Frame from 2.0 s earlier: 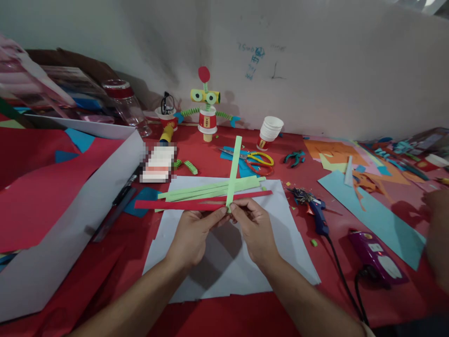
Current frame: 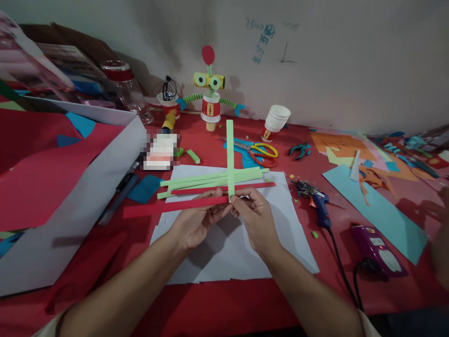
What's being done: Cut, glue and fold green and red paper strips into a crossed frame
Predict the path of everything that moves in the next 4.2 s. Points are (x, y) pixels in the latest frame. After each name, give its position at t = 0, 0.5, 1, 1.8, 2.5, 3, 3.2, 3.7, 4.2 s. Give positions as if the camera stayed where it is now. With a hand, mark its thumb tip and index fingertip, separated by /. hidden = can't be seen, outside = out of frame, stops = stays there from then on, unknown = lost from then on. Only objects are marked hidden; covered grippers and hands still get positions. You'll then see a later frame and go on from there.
red and green folded paper strips: (231, 197) (231, 196) (231, 197) (230, 194) (228, 193) (224, 193) stops
left hand: (227, 197)/(220, 196) (223, 198)/(221, 193) (229, 203)/(225, 195) (228, 199)/(225, 193) (226, 193)/(225, 193) (230, 195)/(222, 193) (227, 194)/(214, 192) (228, 194)/(222, 190) (225, 197)/(223, 187)
right hand: (233, 197)/(234, 197) (232, 196)/(234, 197) (231, 200)/(234, 197) (235, 194)/(233, 199) (232, 193)/(231, 199) (229, 196)/(231, 195) (225, 199)/(225, 194) (227, 198)/(225, 191) (222, 206)/(223, 200)

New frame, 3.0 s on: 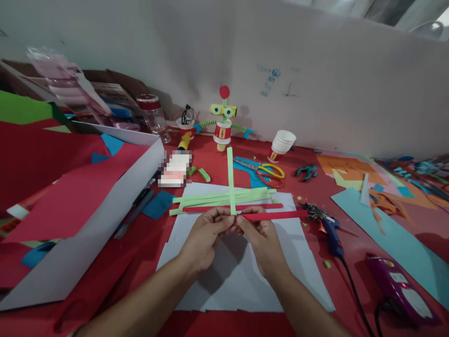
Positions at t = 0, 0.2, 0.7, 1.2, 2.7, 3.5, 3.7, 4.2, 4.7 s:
left hand: (240, 217)/(231, 214) (237, 216)/(225, 212) (239, 216)/(233, 211) (235, 217)/(232, 208) (238, 213)/(237, 205) (238, 214)/(239, 212) (238, 213)/(238, 210) (239, 218)/(236, 217) (239, 220)/(237, 210)
right hand: (239, 217)/(240, 215) (235, 220)/(234, 214) (237, 219)/(234, 212) (232, 227)/(233, 221) (241, 219)/(235, 207) (240, 217)/(233, 214) (239, 217)/(233, 214) (241, 217)/(237, 217) (240, 219)/(237, 217)

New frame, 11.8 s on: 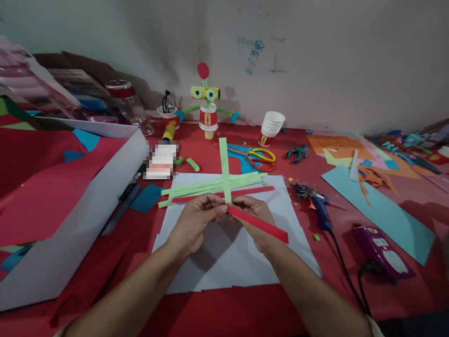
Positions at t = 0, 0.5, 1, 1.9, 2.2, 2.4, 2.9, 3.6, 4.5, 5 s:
left hand: (232, 207)/(224, 204) (227, 201)/(221, 199) (227, 201)/(225, 201) (228, 204)/(228, 201) (225, 201)/(224, 201) (225, 202)/(224, 201) (227, 200)/(227, 208) (225, 199)/(222, 203) (227, 205)/(221, 206) (227, 204)/(220, 207)
right hand: (227, 207)/(227, 204) (229, 202)/(224, 199) (227, 202)/(226, 202) (233, 197)/(232, 208) (227, 204)/(225, 203) (228, 204)/(224, 206) (227, 202)/(225, 206) (225, 206)/(224, 202) (227, 209)/(226, 205) (227, 210)/(225, 203)

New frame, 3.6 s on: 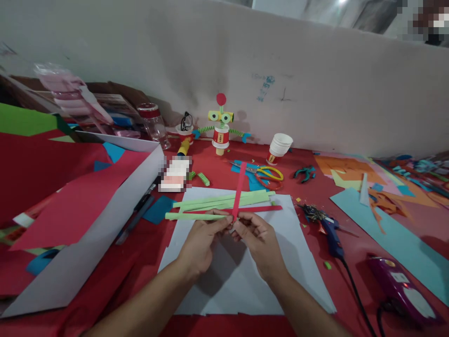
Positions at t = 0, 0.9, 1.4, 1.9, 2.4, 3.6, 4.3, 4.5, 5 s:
right hand: (234, 223)/(233, 219) (236, 226)/(235, 223) (236, 227)/(234, 220) (237, 226)/(236, 218) (241, 219)/(242, 222) (231, 230)/(229, 225) (235, 222)/(232, 225) (234, 223)/(235, 219) (235, 221)/(237, 221)

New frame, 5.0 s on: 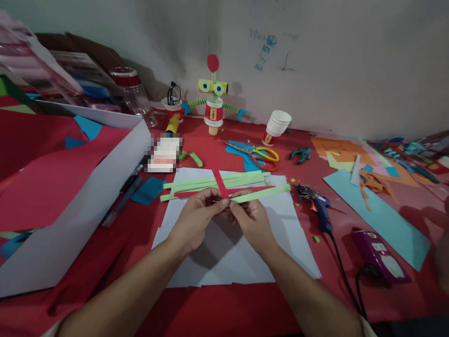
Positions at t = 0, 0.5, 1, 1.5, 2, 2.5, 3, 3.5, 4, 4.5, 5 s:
left hand: (233, 199)/(227, 200) (230, 202)/(220, 201) (232, 201)/(221, 202) (227, 201)/(206, 204) (222, 189)/(219, 196) (230, 199)/(224, 195) (230, 198)/(227, 196) (232, 200)/(230, 202) (235, 204)/(228, 209) (235, 202)/(230, 203) (230, 200)/(223, 202)
right hand: (230, 201)/(232, 202) (226, 209)/(225, 200) (228, 208)/(229, 206) (225, 206)/(224, 207) (236, 194)/(233, 204) (235, 195)/(232, 204) (232, 199)/(230, 207) (236, 196)/(232, 208) (237, 196)/(234, 209) (237, 197)/(234, 209) (228, 208)/(228, 199)

